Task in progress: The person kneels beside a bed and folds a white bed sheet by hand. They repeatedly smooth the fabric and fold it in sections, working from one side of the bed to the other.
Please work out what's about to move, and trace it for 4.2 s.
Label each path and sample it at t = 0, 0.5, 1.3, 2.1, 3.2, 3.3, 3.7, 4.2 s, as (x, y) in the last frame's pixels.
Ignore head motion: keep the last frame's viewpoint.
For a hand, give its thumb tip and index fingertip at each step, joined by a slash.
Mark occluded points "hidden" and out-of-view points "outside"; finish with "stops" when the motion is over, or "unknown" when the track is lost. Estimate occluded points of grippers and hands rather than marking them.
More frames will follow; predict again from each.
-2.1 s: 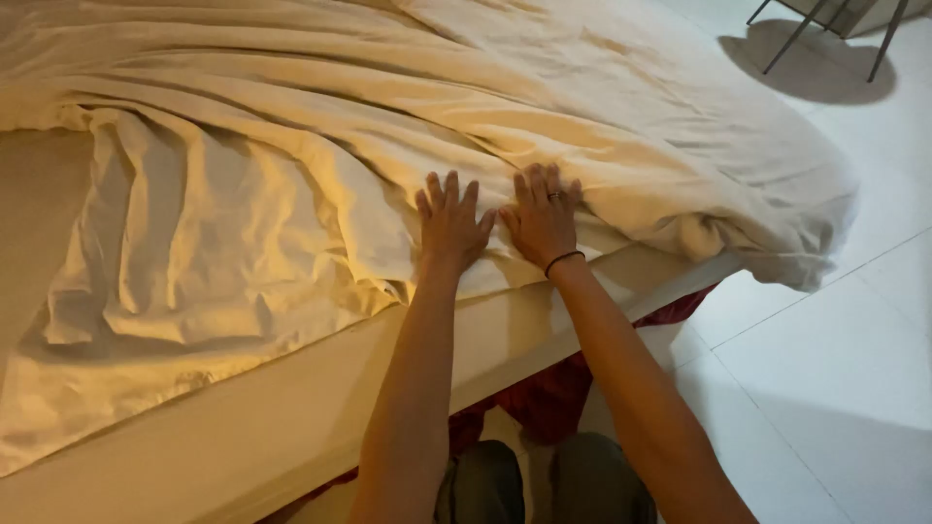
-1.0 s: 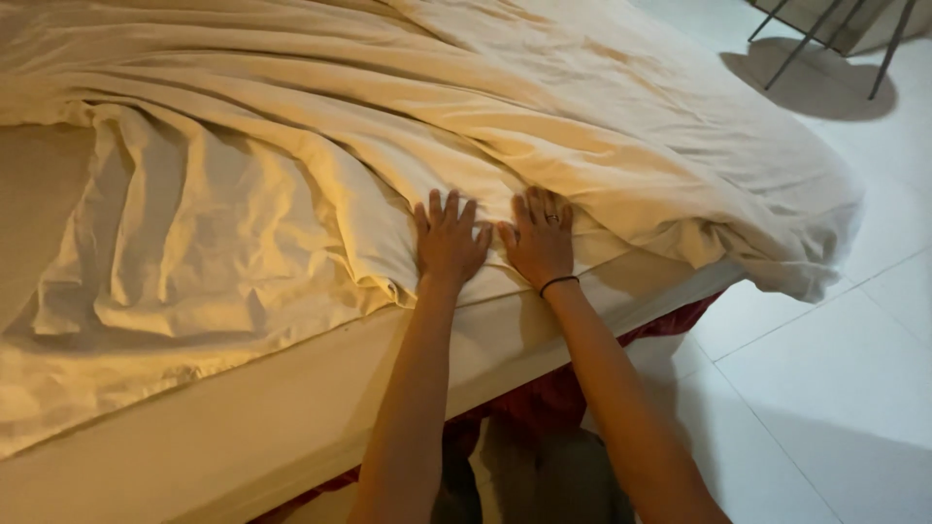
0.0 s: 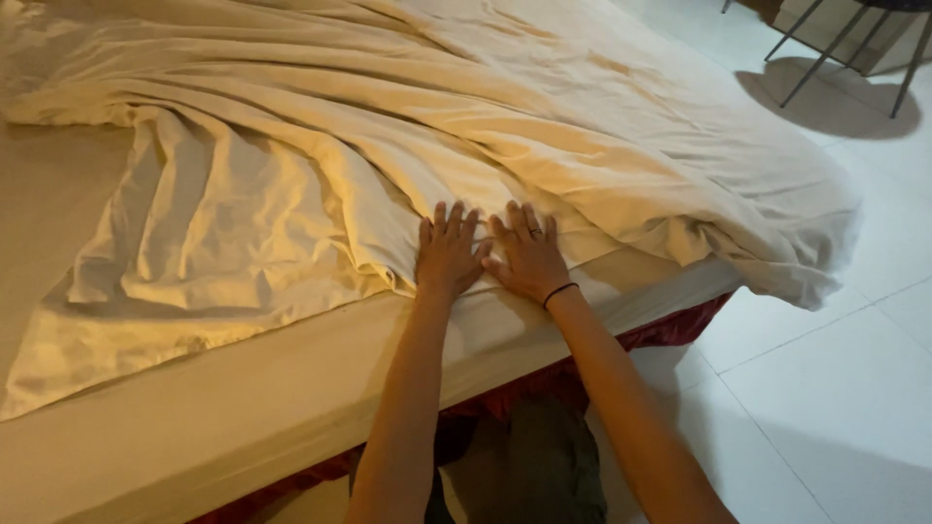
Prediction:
white bed sheet: (449, 134) (452, 132) (444, 131) (443, 130) (429, 126) (428, 128) (433, 129) (442, 125)
left hand: (489, 244)/(474, 208) (502, 283)/(490, 218) (485, 256)/(483, 202) (484, 210)/(482, 187) (480, 213)/(476, 182) (478, 207)/(474, 179) (478, 204)/(475, 175) (475, 204)/(471, 183)
right hand: (485, 263)/(495, 219) (499, 293)/(499, 221) (488, 252)/(493, 195) (496, 214)/(497, 185) (485, 215)/(486, 183) (489, 210)/(489, 179) (489, 211)/(486, 177) (487, 197)/(494, 165)

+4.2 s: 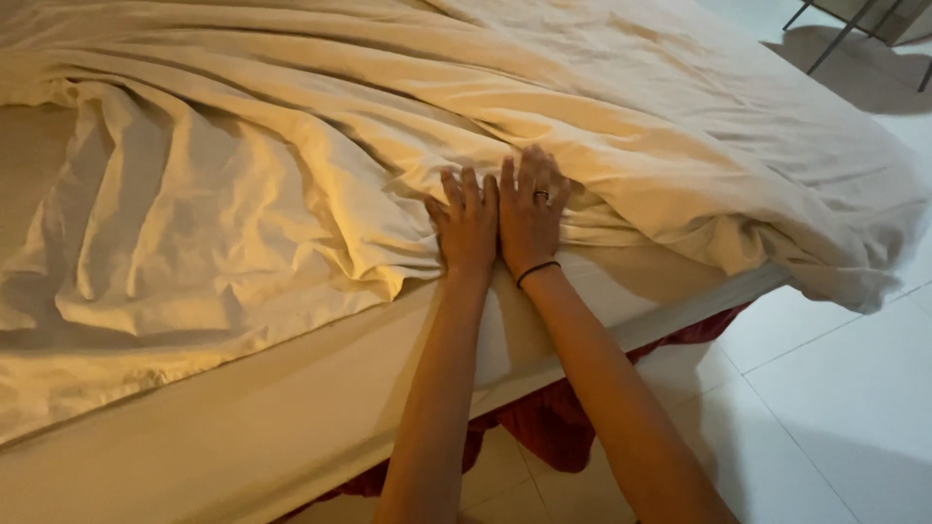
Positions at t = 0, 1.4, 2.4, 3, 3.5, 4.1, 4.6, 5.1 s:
left hand: (488, 201)/(484, 176) (488, 194)/(483, 166) (479, 229)/(484, 205) (481, 239)/(485, 213) (484, 237)/(488, 213) (477, 242)/(483, 215) (477, 243)/(482, 223) (477, 243)/(479, 224)
right hand: (502, 193)/(512, 156) (504, 190)/(503, 157) (501, 230)/(498, 203) (499, 236)/(499, 211) (502, 236)/(502, 212) (498, 239)/(497, 214) stops

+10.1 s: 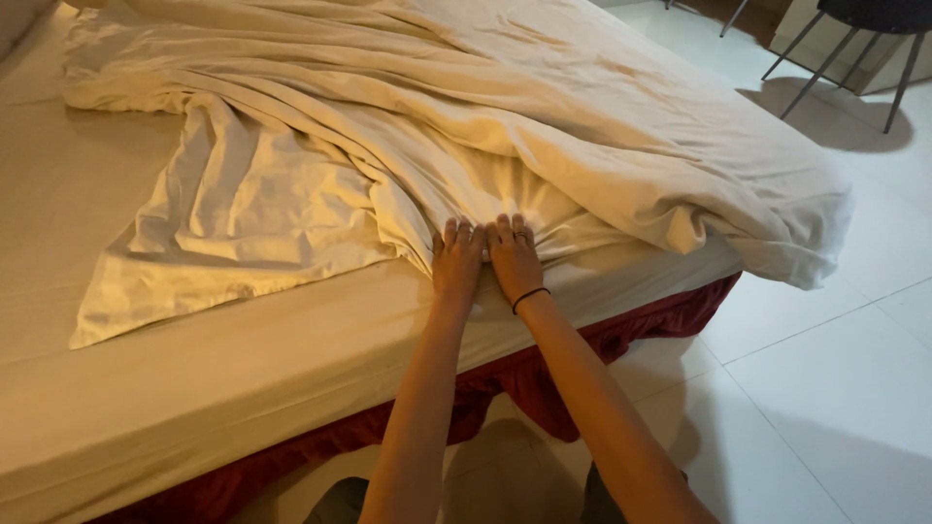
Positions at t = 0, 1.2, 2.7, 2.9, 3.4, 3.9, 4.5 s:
left hand: (477, 242)/(479, 225) (476, 248)/(478, 228) (475, 258)/(476, 237) stops
right hand: (495, 244)/(493, 222) (495, 246)/(492, 225) (495, 259)/(493, 236) stops

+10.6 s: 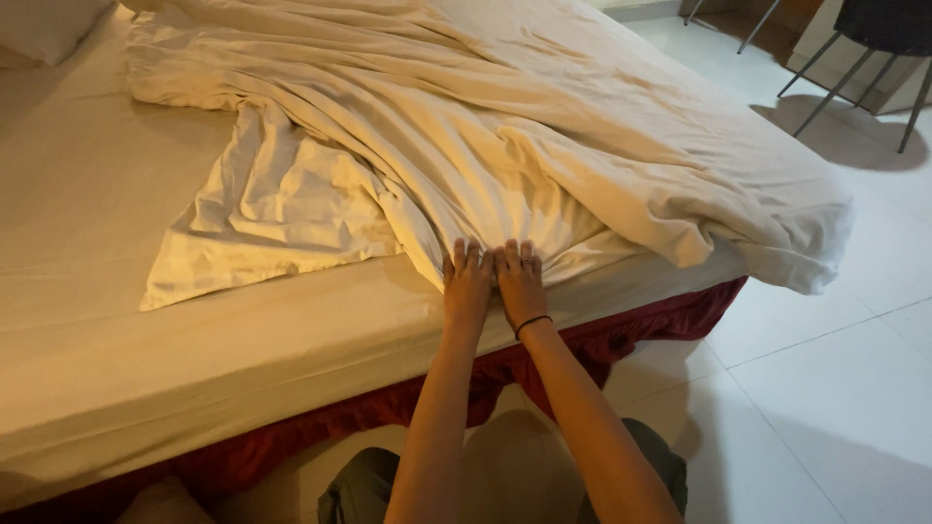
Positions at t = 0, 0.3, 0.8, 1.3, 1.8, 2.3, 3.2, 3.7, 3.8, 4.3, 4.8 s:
left hand: (485, 268)/(487, 248) (485, 272)/(486, 250) (485, 271)/(487, 249) (484, 271)/(486, 250) (482, 273)/(485, 252) (483, 274)/(483, 254) (518, 254)/(515, 233) (546, 235)/(544, 212) (548, 231)/(545, 209) stops
right hand: (505, 272)/(500, 246) (506, 275)/(499, 246) (503, 273)/(499, 247) (504, 275)/(500, 247) (506, 278)/(498, 249) (502, 277)/(496, 250) (529, 263)/(530, 231) (556, 242)/(558, 212) (557, 241)/(560, 209) (555, 236)/(558, 200) (554, 233)/(555, 205)

